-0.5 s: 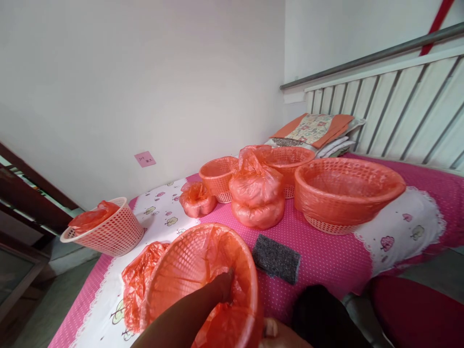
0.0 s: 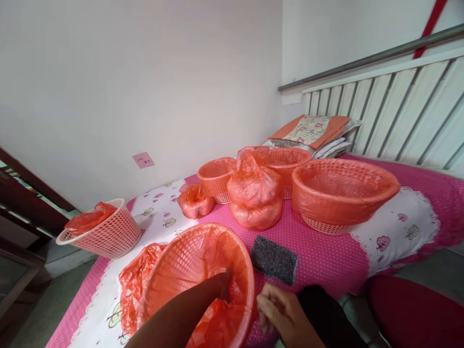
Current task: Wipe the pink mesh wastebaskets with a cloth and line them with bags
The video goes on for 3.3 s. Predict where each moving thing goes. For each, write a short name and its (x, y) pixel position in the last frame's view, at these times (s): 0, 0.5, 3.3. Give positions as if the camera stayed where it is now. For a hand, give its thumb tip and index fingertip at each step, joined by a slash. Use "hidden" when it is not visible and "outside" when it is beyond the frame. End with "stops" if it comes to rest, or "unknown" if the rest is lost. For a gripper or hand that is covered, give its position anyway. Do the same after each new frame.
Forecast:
pink mesh wastebasket: hidden (207, 286) (204, 301)
red plastic liner bag: hidden (214, 290) (210, 304)
right hand: (257, 293)/(262, 318) (248, 278)/(254, 292) (282, 279)/(280, 280)

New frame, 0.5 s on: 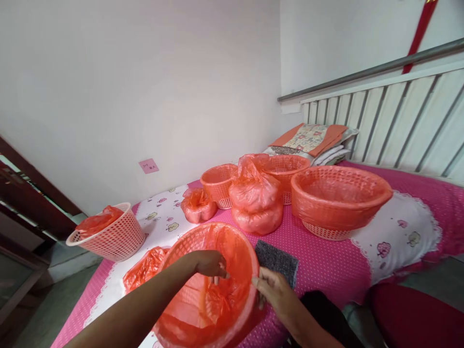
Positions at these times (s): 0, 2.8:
pink mesh wastebasket: (209, 285) (206, 299)
red plastic liner bag: (216, 289) (212, 302)
left hand: (229, 281)/(221, 285) (178, 248)/(171, 233)
right hand: (248, 277)/(254, 291) (281, 281)/(279, 282)

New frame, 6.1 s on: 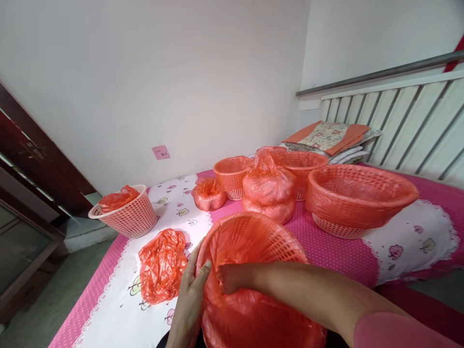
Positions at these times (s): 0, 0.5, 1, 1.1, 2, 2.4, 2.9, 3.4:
pink mesh wastebasket: (255, 285) (249, 285) (239, 284) (233, 284) (228, 270) (228, 268) (222, 267) (222, 263)
red plastic liner bag: (248, 295) (242, 288) (238, 291) (234, 289) (238, 265) (243, 262) (233, 260) (233, 257)
left hand: (207, 256)/(203, 241) (198, 260)/(193, 245) (190, 252)/(187, 242) (182, 252)/(177, 245) (240, 285)/(234, 296) (231, 276)/(231, 290) (219, 262)/(213, 286) (227, 255)/(223, 276)

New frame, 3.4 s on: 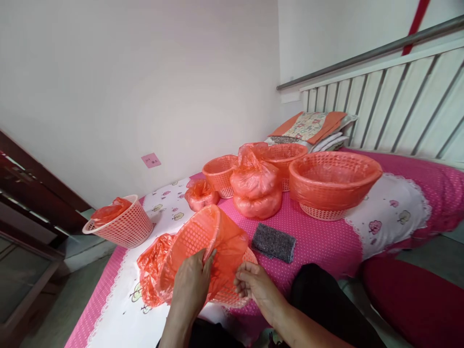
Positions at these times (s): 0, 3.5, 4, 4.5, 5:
pink mesh wastebasket: (207, 259) (215, 245) (216, 244) (218, 242) (210, 246)
red plastic liner bag: (218, 252) (224, 241) (224, 240) (226, 237) (221, 240)
left hand: (211, 251)/(208, 270) (204, 274)/(204, 280) (210, 270)/(212, 274) (218, 265)/(220, 269) (230, 262)/(225, 254)
right hand: (232, 272)/(238, 275) (245, 254)/(250, 257) (241, 256)/(245, 261) (245, 261)/(247, 266) (240, 258)/(242, 259)

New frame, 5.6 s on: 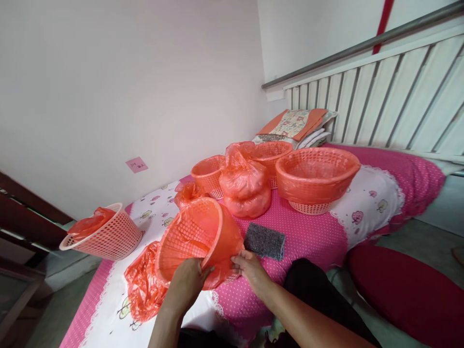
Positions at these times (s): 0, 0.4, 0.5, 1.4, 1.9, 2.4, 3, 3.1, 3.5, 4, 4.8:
pink mesh wastebasket: (201, 245) (200, 244) (201, 244) (200, 243) (195, 251) (196, 249) (197, 246) (198, 246) (199, 246) (201, 246) (201, 277)
red plastic liner bag: (210, 242) (210, 241) (210, 241) (209, 235) (206, 244) (205, 243) (206, 239) (208, 238) (209, 239) (210, 239) (206, 277)
left hand: (211, 264)/(209, 272) (211, 262)/(209, 271) (211, 261)/(209, 271) (215, 243)/(211, 245) (207, 258)/(197, 240) (204, 255)/(199, 269) (211, 246)/(207, 255) (213, 245)/(209, 252) (214, 243)/(210, 248) (217, 244)/(211, 250) (215, 335)/(223, 326)
right hand: (230, 257)/(235, 258) (231, 254)/(232, 259) (229, 257)/(233, 260) (232, 251)/(233, 256) (241, 237)/(232, 252) (232, 243)/(233, 251) (228, 253)/(227, 260) (223, 256)/(224, 262) (218, 270)/(224, 275) (222, 271)/(227, 276) (251, 241)/(247, 231)

